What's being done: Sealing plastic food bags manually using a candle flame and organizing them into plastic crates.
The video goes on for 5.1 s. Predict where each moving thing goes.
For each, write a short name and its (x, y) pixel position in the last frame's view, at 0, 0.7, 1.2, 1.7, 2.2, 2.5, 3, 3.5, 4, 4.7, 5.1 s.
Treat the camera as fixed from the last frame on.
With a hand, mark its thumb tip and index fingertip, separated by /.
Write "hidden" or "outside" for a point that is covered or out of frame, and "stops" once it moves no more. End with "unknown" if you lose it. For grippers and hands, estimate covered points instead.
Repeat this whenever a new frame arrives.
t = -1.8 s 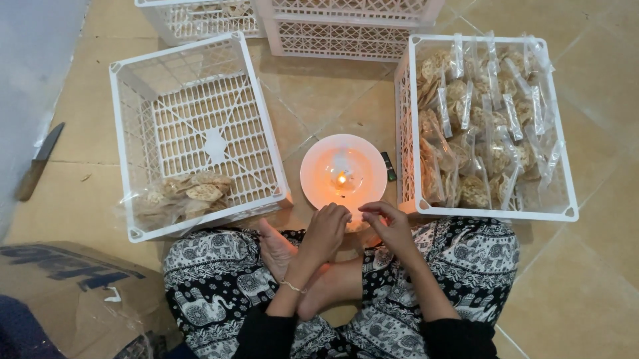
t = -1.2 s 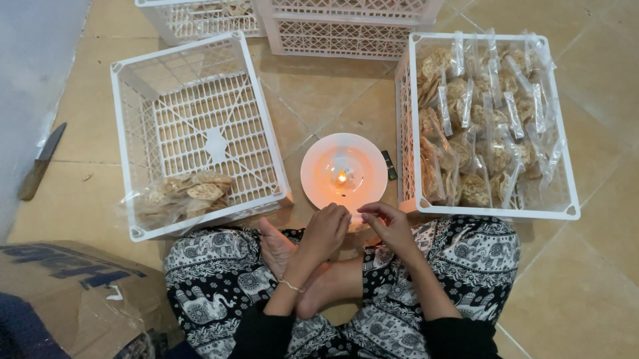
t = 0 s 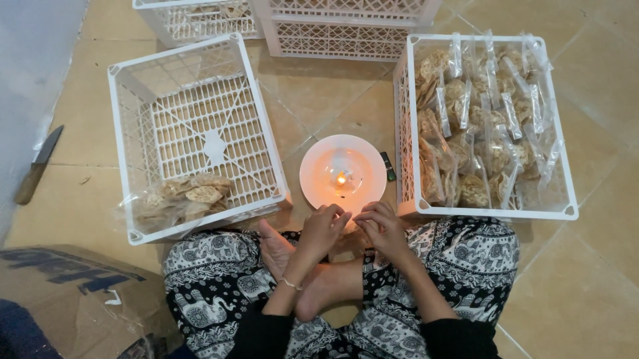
clear plastic bag of round chips: (350, 233) (353, 234) (349, 235) (348, 227) (345, 226) (344, 226) (338, 225) stops
left hand: (352, 214)/(346, 218) (352, 218)/(346, 223) (345, 210)/(342, 217) (344, 204)/(345, 211) (325, 205)/(322, 204) (320, 204)/(319, 204) (317, 201)/(314, 202) (315, 199)/(312, 199) (305, 197)/(305, 200) stops
right hand: (356, 221)/(355, 220) (360, 211)/(358, 208) (360, 209)/(355, 208) (358, 203)/(355, 204) (361, 197)/(359, 199) (357, 195)/(354, 198) (352, 192)/(349, 195) (351, 192)/(348, 195) (342, 187)/(341, 189) stops

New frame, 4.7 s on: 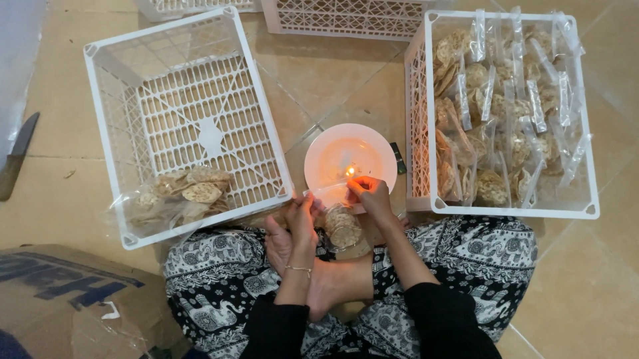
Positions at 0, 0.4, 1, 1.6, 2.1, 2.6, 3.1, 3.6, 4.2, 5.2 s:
left hand: (310, 193)/(310, 199) (309, 193)/(311, 198) (313, 190)/(315, 195) (315, 188)/(317, 194) (319, 186)/(319, 193) (324, 187)/(324, 192) (322, 192)/(321, 193) (324, 193)/(322, 194) (320, 189)/(317, 192) (320, 184)/(318, 191)
right hand: (346, 181)/(347, 186) (349, 181)/(349, 187) (352, 180)/(352, 184) (356, 179)/(355, 185) (359, 180)/(357, 186) (363, 183)/(361, 188) (367, 186)/(366, 186) (368, 182)/(368, 177) (366, 186)/(362, 191) (362, 182)/(359, 189)

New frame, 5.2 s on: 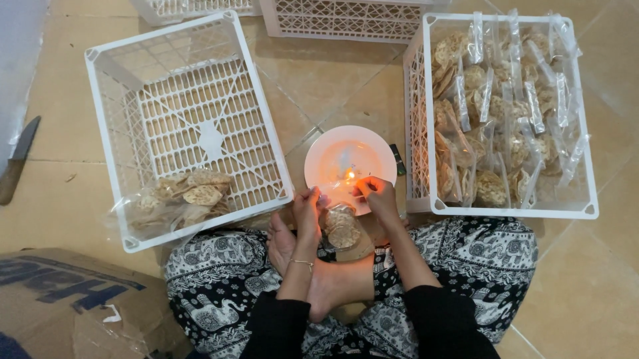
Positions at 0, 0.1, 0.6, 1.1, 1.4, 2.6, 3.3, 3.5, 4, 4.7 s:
left hand: (315, 185)/(313, 192) (315, 186)/(313, 192) (317, 185)/(314, 190) (319, 184)/(318, 187) (320, 183)/(320, 187) (323, 184)/(323, 187) (328, 187)/(326, 190) stops
right hand: (356, 183)/(353, 190) (358, 182)/(353, 189) (361, 181)/(357, 188) (363, 181)/(358, 188) (364, 181)/(360, 188) (367, 184)/(360, 189) (360, 186)/(359, 186) (359, 186)/(359, 184) (363, 185)/(361, 186) (369, 181)/(366, 185)

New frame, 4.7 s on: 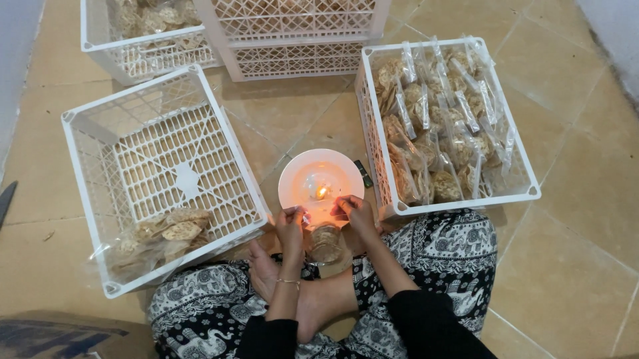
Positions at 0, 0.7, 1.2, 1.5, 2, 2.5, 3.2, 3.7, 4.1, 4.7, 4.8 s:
left hand: (301, 206)/(297, 208) (298, 205)/(296, 207) (298, 206)/(299, 210) (298, 206)/(298, 210) (300, 205)/(299, 208) (301, 204)/(301, 207) (301, 203)/(301, 206) (307, 203)/(305, 206) (312, 206)/(311, 208) stops
right hand: (338, 198)/(335, 202) (338, 196)/(334, 203) (338, 197)/(334, 205) (338, 197)/(334, 206) (340, 197)/(336, 205) (342, 197)/(337, 203) (343, 198)/(338, 206) (345, 201)/(342, 205) (331, 203)/(333, 203) (329, 207)/(332, 202) (330, 209)/(332, 207)

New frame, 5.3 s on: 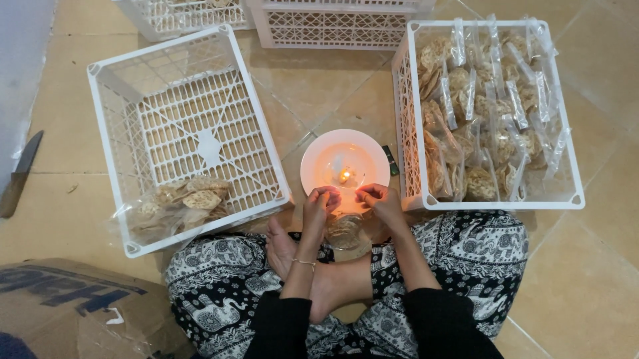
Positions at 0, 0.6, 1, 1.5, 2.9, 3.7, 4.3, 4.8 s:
left hand: (327, 191)/(333, 189) (327, 189)/(331, 190) (333, 191)/(332, 191) (328, 187)/(325, 186) (326, 181)/(324, 184) (330, 179)/(328, 183) stops
right hand: (356, 190)/(357, 189) (356, 190)/(357, 190) (357, 189)/(357, 189) (361, 188)/(360, 194) (361, 176)/(360, 183) (364, 177)/(363, 184) (368, 178)/(366, 183) (370, 178)/(368, 186)

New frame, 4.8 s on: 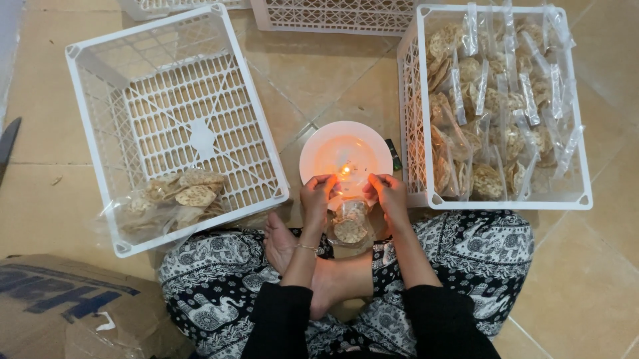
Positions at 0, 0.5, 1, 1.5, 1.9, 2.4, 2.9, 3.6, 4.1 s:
left hand: (335, 176)/(332, 176) (338, 176)/(335, 176) (340, 178)/(339, 177) (342, 177)/(342, 179) (347, 177)/(345, 178) (349, 176)/(348, 177) (351, 177)/(348, 178) (349, 180)/(349, 182) (354, 182)/(352, 181)
right hand: (371, 174)/(369, 182) (373, 175)/(371, 182) (377, 176)/(374, 183) (382, 176)/(379, 183) (385, 176)/(382, 183) (389, 176)/(385, 184) (391, 179)/(387, 187) (362, 183)/(364, 171) (359, 183)/(357, 171)

